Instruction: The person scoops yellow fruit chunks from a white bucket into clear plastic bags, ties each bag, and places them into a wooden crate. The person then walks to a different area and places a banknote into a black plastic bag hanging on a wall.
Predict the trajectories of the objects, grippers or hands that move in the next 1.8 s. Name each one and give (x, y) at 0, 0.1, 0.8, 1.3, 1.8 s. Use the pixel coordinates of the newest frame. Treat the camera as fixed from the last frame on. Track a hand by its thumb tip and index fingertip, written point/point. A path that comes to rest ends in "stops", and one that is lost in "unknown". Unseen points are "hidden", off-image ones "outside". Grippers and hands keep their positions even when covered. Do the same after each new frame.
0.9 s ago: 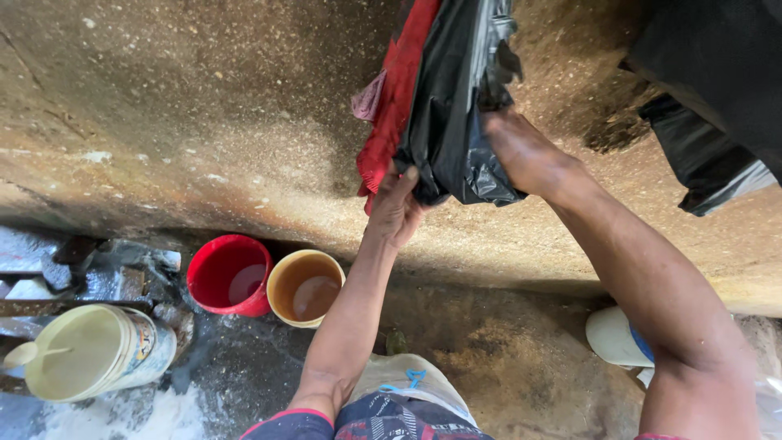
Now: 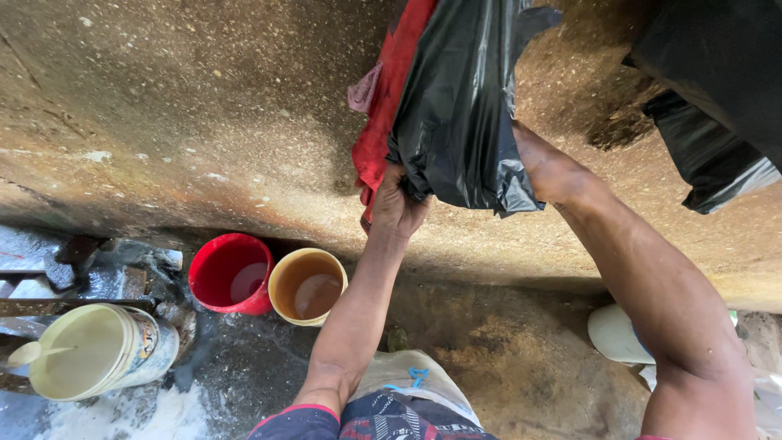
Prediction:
black plastic bag: (462, 116) (460, 116) (446, 106) (438, 75) hidden
folded blue-grey banknotes: hidden hidden (599, 141) (638, 258) outside
purple banknote: hidden hidden hidden (667, 283) outside
left hand: (410, 164)/(410, 146) (408, 165)/(412, 150) (374, 165)/(394, 149) (578, 280)/(574, 234) outside
right hand: (490, 122)/(459, 138) (493, 117)/(467, 148) (618, 131)/(615, 105) (667, 266)/(681, 260) outside

